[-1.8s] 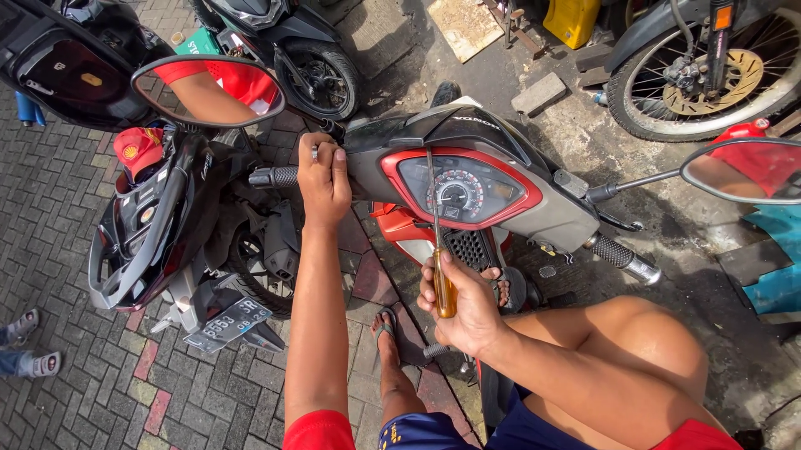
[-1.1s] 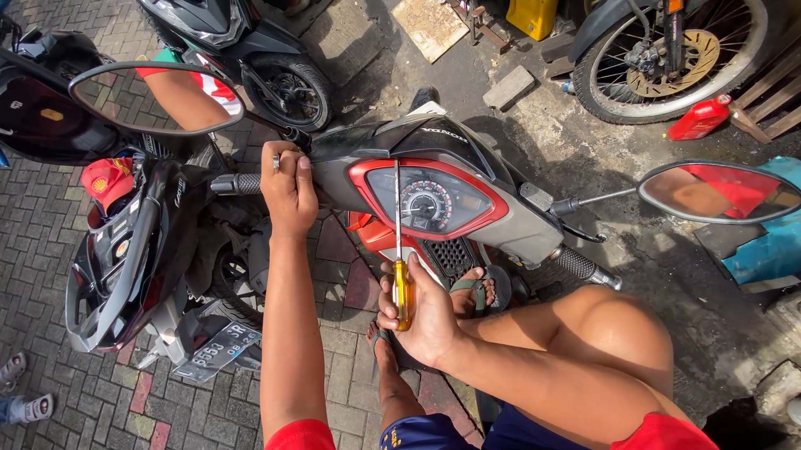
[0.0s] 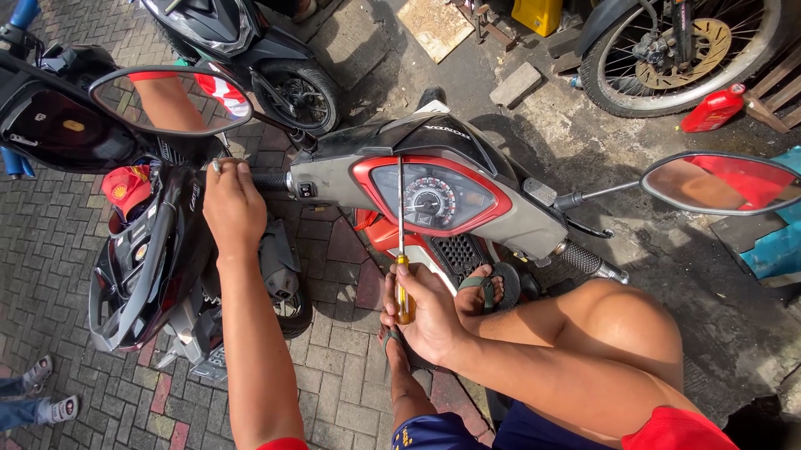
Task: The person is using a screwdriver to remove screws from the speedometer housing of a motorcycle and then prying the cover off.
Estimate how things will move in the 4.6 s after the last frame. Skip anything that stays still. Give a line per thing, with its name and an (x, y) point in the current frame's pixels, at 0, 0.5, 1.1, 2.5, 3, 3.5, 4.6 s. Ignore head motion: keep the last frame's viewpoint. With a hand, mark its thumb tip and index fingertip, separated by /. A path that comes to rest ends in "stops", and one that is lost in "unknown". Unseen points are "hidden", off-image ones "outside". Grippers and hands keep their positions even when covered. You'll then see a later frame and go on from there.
yellow-handled screwdriver: (402, 246) (411, 254) (411, 278) (416, 274) (414, 272) (414, 265) (551, 218)
Honda motorcycle handlebar with speedometer: (432, 193) (429, 195) (423, 195) (422, 194) (415, 191) (419, 191) (422, 193)
cigarette: (215, 165) (234, 239) (277, 320) (313, 334) (306, 223) (307, 226) (317, 169)
left hand: (237, 163)/(242, 174) (258, 236)/(264, 247) (295, 313)/(305, 322) (333, 330)/(335, 332) (328, 222)/(337, 240) (330, 224)/(341, 241) (336, 164)/(341, 179)
right hand: (395, 266)/(394, 269) (407, 278)/(410, 284) (407, 296)/(412, 301) (423, 289)/(408, 286) (424, 277)/(410, 282) (417, 268)/(418, 298) (517, 231)/(533, 213)

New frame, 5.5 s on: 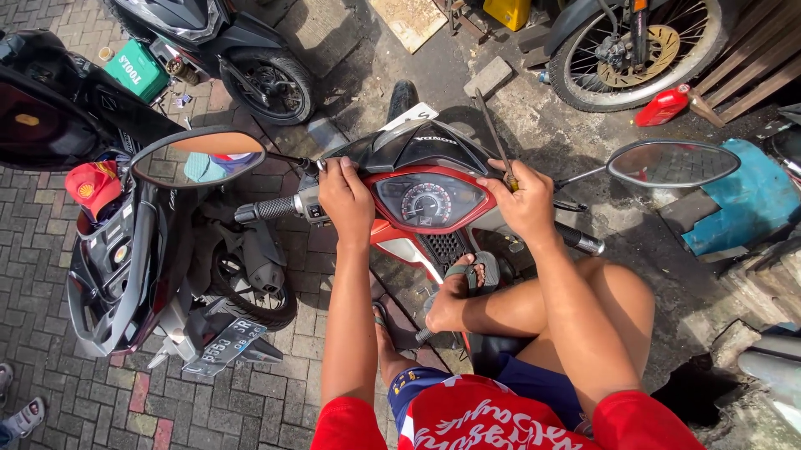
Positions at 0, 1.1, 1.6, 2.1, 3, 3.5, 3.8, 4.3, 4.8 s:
yellow-handled screwdriver: (504, 160) (518, 156) (517, 166) (517, 178) (505, 215) (525, 196) (539, 141) (526, 130) (516, 153)
Honda motorcycle handlebar with speedometer: (428, 195) (426, 185) (435, 183) (440, 186) (430, 189) (429, 187) (424, 187) (435, 180) (441, 180)
cigarette: (320, 165) (321, 160) (333, 154) (356, 186) (430, 214) (426, 205) (422, 196) (415, 180) (408, 164)
left hand: (343, 159)/(353, 171) (344, 159)/(355, 162) (354, 152)/(362, 156) (384, 178)/(384, 189) (453, 207)/(454, 201) (447, 197)/(450, 190) (453, 201)/(454, 196) (438, 178)/(440, 174) (431, 158)/(431, 157)
right hand: (480, 180)/(488, 164) (484, 175)/(494, 156) (483, 188)/(495, 163) (491, 192)/(500, 172) (485, 252)/(514, 206) (503, 220)/(531, 184) (498, 182)/(554, 136) (494, 159)/(531, 137) (489, 177)/(513, 156)

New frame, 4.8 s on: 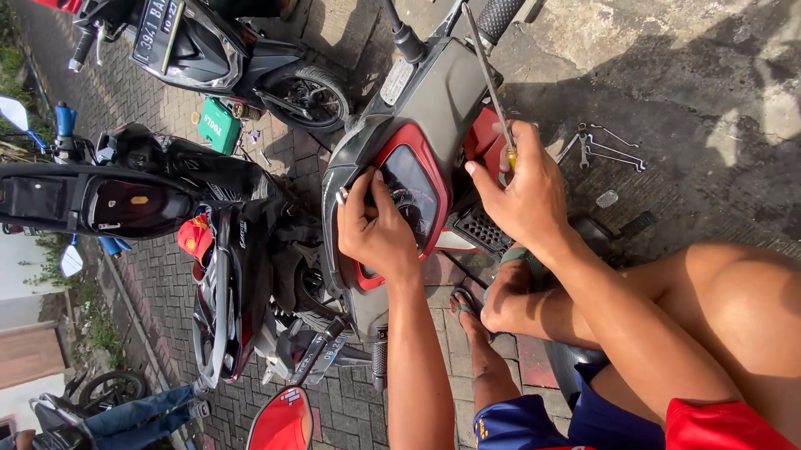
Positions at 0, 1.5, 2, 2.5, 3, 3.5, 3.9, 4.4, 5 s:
yellow-handled screwdriver: (503, 122) (479, 196) (473, 212) (464, 218) (462, 217) (464, 217) (460, 220) (456, 224) (457, 227)
cigarette: (342, 195) (335, 200) (314, 230) (299, 181) (304, 179) stops
left hand: (373, 176)/(369, 176) (362, 180)/(358, 182) (358, 201)/(330, 195) (355, 178)/(329, 166) (358, 178)/(334, 168) (359, 179)/(334, 168) (361, 180)/(335, 169) stops
right hand: (474, 168)/(500, 129) (478, 226)/(481, 198) (499, 236)/(480, 211) (489, 244)/(476, 219) (488, 242)/(473, 220) (489, 237)/(471, 216) (497, 238)/(485, 237) (495, 250)/(499, 215) (493, 252)/(494, 215)

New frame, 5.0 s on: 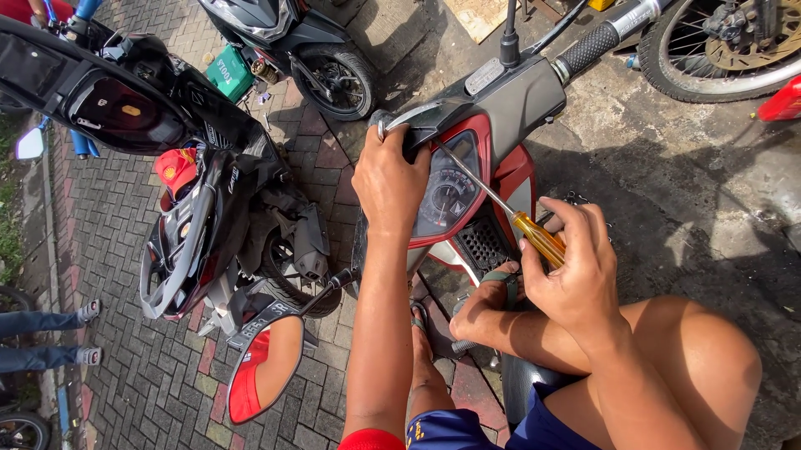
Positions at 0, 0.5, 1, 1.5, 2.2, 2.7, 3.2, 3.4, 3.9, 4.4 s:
yellow-handled screwdriver: (504, 206) (513, 201) (513, 198) (510, 201) (505, 202) (508, 199) (505, 199) (513, 192) stops
right hand: (525, 237)/(544, 203) (546, 218)/(546, 210) (547, 225)/(558, 208) (545, 234)/(555, 213) (537, 249)/(555, 227) (543, 244)/(563, 225) (545, 246)/(571, 226) (558, 234)/(587, 230) (550, 230)/(573, 240) (559, 222)/(567, 220)

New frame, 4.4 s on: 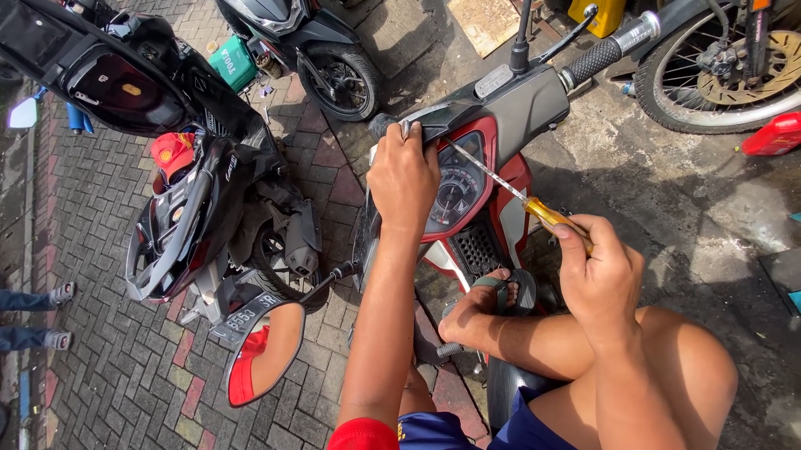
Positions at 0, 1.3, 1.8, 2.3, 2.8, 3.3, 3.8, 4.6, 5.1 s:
yellow-handled screwdriver: (519, 195) (519, 194) (518, 198) (512, 199) (513, 198) (517, 197) (519, 195) (764, 152) (759, 237)
right hand: (563, 225)/(570, 224) (555, 234)/(579, 215) (542, 233)/(556, 209) (544, 231)/(544, 218) (545, 227)/(549, 214) (548, 225)/(548, 213) (558, 223)/(551, 218) outside/(772, 216) outside

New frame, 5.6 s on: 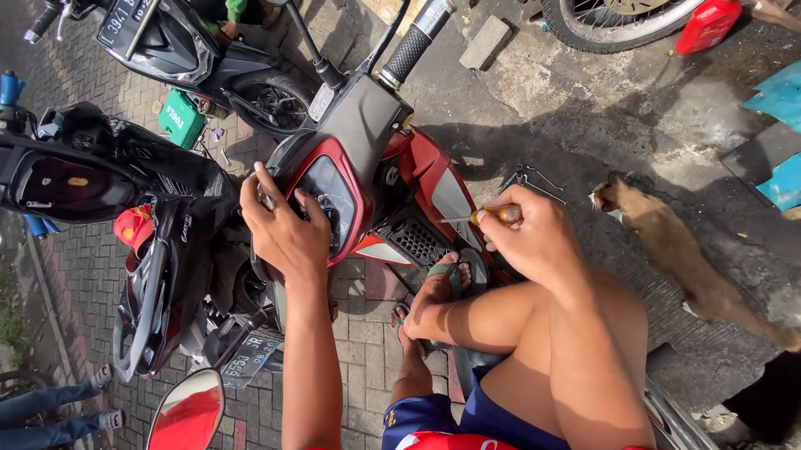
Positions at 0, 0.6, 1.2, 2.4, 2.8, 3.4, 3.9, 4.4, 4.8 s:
yellow-handled screwdriver: (476, 219) (450, 232) (513, 198) (202, 329) (147, 373) outside (204, 447) (98, 179) (85, 152)
Honda motorcycle handlebar with speedometer: (320, 205) (333, 202) (332, 206) (317, 177) stops
cigarette: (265, 199) (282, 215) (276, 221) outside (274, 449) (174, 416) (194, 404) (182, 281) (207, 247)
left hand: (294, 195)/(259, 166) (307, 208)/(268, 183) (296, 217)/(259, 194) outside outside (182, 437)/(193, 408) (206, 418)/(217, 396) (189, 296)/(200, 278) (207, 266)/(223, 254)
right hand: (483, 218)/(486, 214) (484, 259)/(483, 236) (519, 190)/(533, 192) (152, 280)/(196, 278) (81, 358)/(146, 334) outside outside/(236, 442) (39, 171)/(84, 132) (1, 93)/(49, 58)

